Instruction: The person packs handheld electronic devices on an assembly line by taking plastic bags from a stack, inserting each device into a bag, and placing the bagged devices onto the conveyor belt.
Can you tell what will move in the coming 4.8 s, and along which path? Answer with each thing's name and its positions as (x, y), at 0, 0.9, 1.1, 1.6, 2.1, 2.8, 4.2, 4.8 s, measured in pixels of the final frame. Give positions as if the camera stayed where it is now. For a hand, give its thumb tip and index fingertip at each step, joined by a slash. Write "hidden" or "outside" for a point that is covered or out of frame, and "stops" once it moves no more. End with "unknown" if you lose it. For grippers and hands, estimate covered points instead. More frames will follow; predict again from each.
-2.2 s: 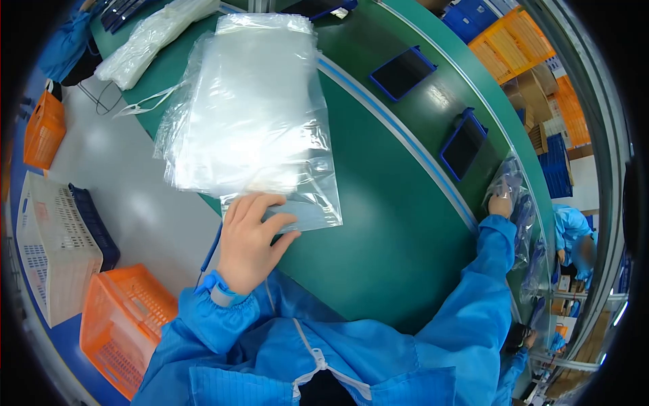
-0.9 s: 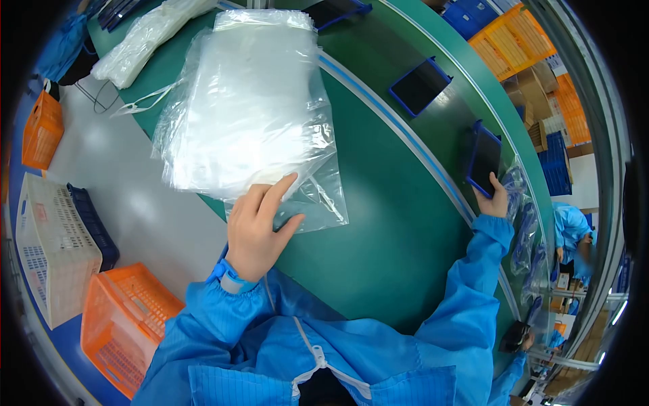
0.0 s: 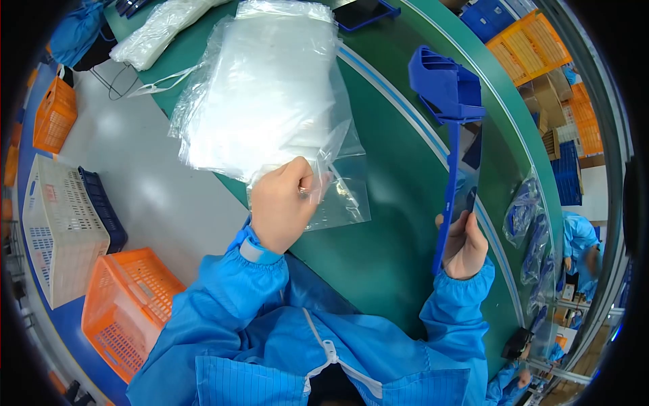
blue handheld device: (458, 152) (418, 150) (382, 142) (388, 147) (430, 146) (379, 214) (355, 177) (480, 151)
clear plastic bag: (307, 142) (325, 145) (339, 156) (344, 156) (324, 146) (321, 148) (367, 183) (486, 167)
left hand: (327, 180)/(296, 190) (325, 191)/(329, 175) (340, 200)/(346, 189) (333, 200)/(338, 188) (306, 166)/(310, 150) (315, 147)/(319, 132) (416, 292)/(443, 279) (404, 313)/(434, 309)
right hand: (476, 217)/(469, 202) (449, 218)/(422, 176) (431, 205)/(394, 164) (422, 192)/(403, 154) (450, 217)/(443, 177) (425, 257)/(422, 236) (392, 242)/(394, 200) (484, 194)/(488, 167)

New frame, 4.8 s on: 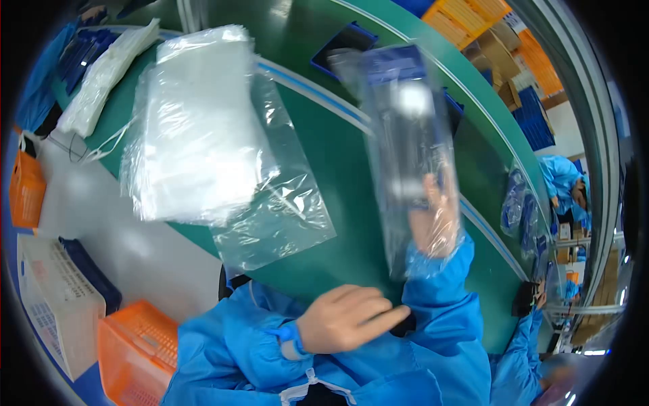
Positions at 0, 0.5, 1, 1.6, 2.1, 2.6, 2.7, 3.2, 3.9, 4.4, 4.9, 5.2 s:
blue handheld device: (408, 132) (489, 152) (477, 157) stops
clear plastic bag: (408, 152) (488, 157) (477, 161) stops
blue handheld device: (452, 114) (452, 114) (452, 114) (452, 114) (452, 114) (455, 136) (455, 138) (462, 137) (326, 220) (308, 171) (288, 156) (240, 181)
clear plastic bag: (279, 193) (277, 179) (268, 179) (256, 169) (263, 168) (265, 169) (265, 171) (253, 171) (245, 159) (226, 145) (214, 146) (188, 163)
left hand: (375, 315)/(403, 307) (286, 262)/(284, 242) (274, 236)/(275, 231) (271, 231)/(270, 218) (235, 211)/(236, 205) (230, 205)/(237, 205) (229, 206)/(239, 207) (241, 210)/(243, 191) (230, 215)/(240, 176) (228, 216)/(232, 169) (214, 192)/(204, 175) (230, 190)/(222, 183)
right hand: (431, 174)/(432, 143) (480, 167)/(487, 152) (457, 176)/(462, 179) (290, 218)/(285, 221) (286, 218)/(300, 223) (445, 149)/(460, 159) (446, 155)/(461, 169) (473, 155)/(484, 157) (415, 169)/(402, 156) (391, 155)/(383, 148) (390, 159)/(380, 147) (342, 199)/(344, 173)

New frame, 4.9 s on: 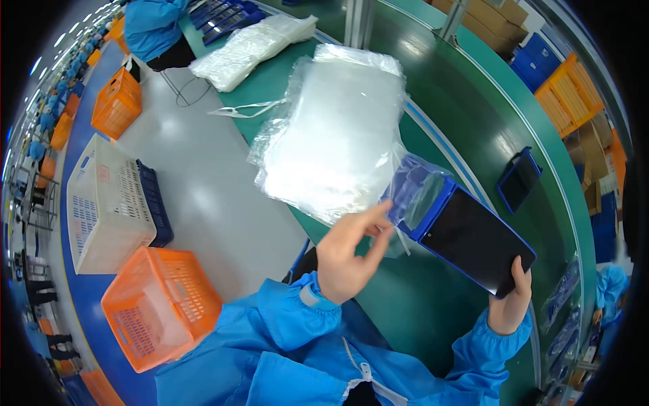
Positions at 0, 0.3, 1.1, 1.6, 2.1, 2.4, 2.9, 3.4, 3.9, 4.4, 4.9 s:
blue handheld device: (458, 225) (430, 238) (408, 228) (376, 247) (414, 204) (517, 186) (560, 243) (556, 247) (552, 252) (552, 259) (550, 262)
clear plastic bag: (408, 188) (372, 189) (401, 220) (384, 256) (416, 216) (511, 194) (558, 248) (554, 250) (550, 256) (550, 262) (548, 264)
left hand: (383, 228)/(387, 209) (401, 234)/(400, 225) (450, 302)/(455, 296) (461, 339)/(479, 330) (445, 335)/(465, 329) (425, 314)/(445, 310) (406, 288)/(417, 287) stops
right hand: (520, 258)/(513, 243) (478, 278)/(484, 255) (453, 275)/(455, 255) (438, 281)/(420, 270) (479, 247)/(453, 230) (532, 233)/(525, 214) (547, 253)/(556, 241) (547, 262)/(566, 253) (551, 269)/(560, 271) (556, 285)/(560, 277) (539, 267)/(540, 284)

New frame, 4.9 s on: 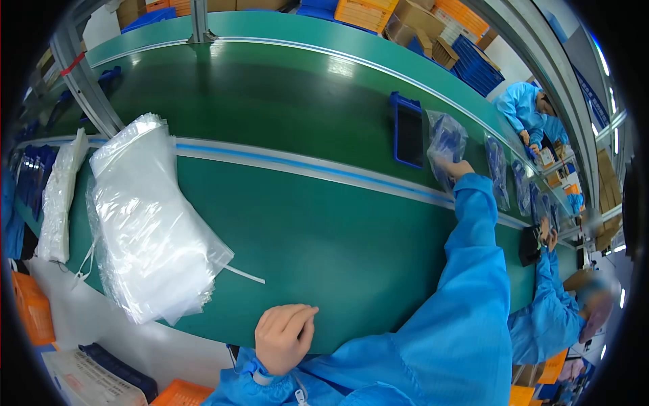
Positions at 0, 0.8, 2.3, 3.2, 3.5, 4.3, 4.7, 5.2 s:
blue handheld device: (446, 147) (440, 121) (429, 213) stops
clear plastic bag: (446, 150) (442, 124) (429, 219) stops
blue handheld device: (408, 130) (408, 130) (286, 133) (268, 225) (255, 262) (214, 257) (228, 210) (246, 279)
clear plastic bag: hidden hidden (128, 247) (143, 251) (142, 249) (135, 257) (149, 257) (143, 256)
left hand: (308, 317)/(313, 311) (296, 314)/(298, 306) (189, 295)/(184, 294) (149, 273)/(149, 263) (155, 279)/(154, 258) (149, 273)/(129, 250) (136, 275)/(120, 262) (126, 275)/(112, 260)
right hand: (438, 160)/(453, 170) (449, 133)/(462, 131) (352, 148)/(335, 135) (338, 156)/(314, 162) (310, 182)/(288, 191) (262, 258)/(242, 242) (294, 220)/(277, 199) (306, 226)/(277, 212)

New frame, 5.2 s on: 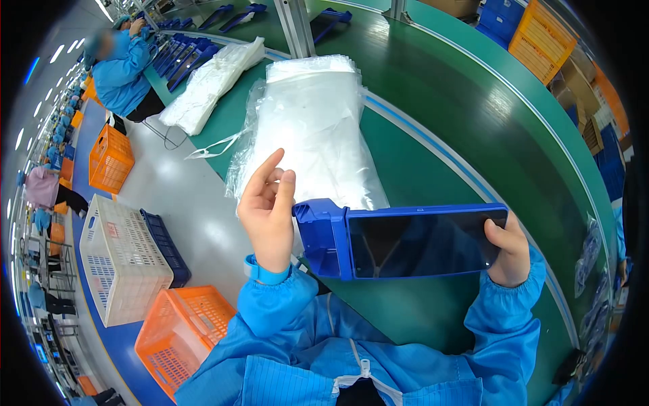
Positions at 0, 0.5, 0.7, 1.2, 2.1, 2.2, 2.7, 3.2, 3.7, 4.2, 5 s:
blue handheld device: (401, 242) (403, 198) (383, 206) (378, 192) (351, 205) (357, 201) (384, 185) (508, 143) (576, 205) (581, 209) (583, 226)
clear plastic bag: (319, 167) (312, 165) (309, 158) (314, 139) (353, 213) (362, 210) (390, 197) (506, 160) (575, 208) (579, 214) (583, 229)
left hand: (290, 173)/(281, 153) (319, 180)/(318, 178) (331, 181)/(327, 184) (367, 207)/(366, 204) (465, 319)/(467, 311) (467, 328)/(467, 319) (460, 331)/(463, 323) (434, 328)/(441, 325) (428, 322)/(434, 316) (428, 324)/(432, 319) (423, 326)/(430, 322)
right hand: (491, 223)/(466, 201) (473, 222)/(453, 198) (440, 238)/(422, 212) (442, 232)/(421, 209) (425, 261)/(406, 257) (430, 268)/(412, 259) (423, 248)/(420, 218) (503, 204)/(507, 166) (565, 222)/(572, 199) (564, 239)/(567, 234) unknown

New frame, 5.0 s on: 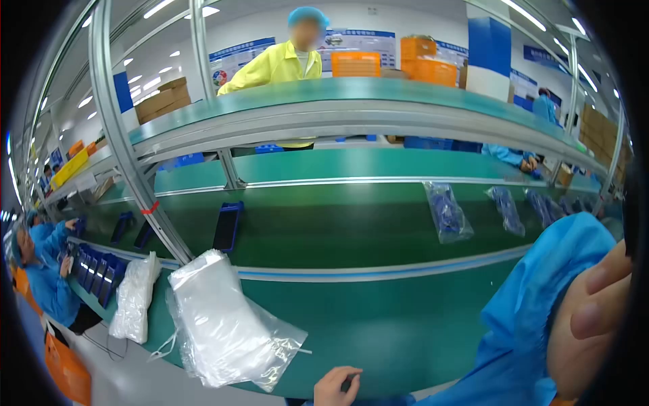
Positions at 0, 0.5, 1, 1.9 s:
left hand: (355, 375)/(355, 370) (272, 359)/(267, 352) (251, 360)/(242, 350) (231, 350)/(227, 350)
right hand: (509, 260)/(534, 256) (511, 318)/(523, 320) (451, 395)/outside (255, 241)/(262, 239)

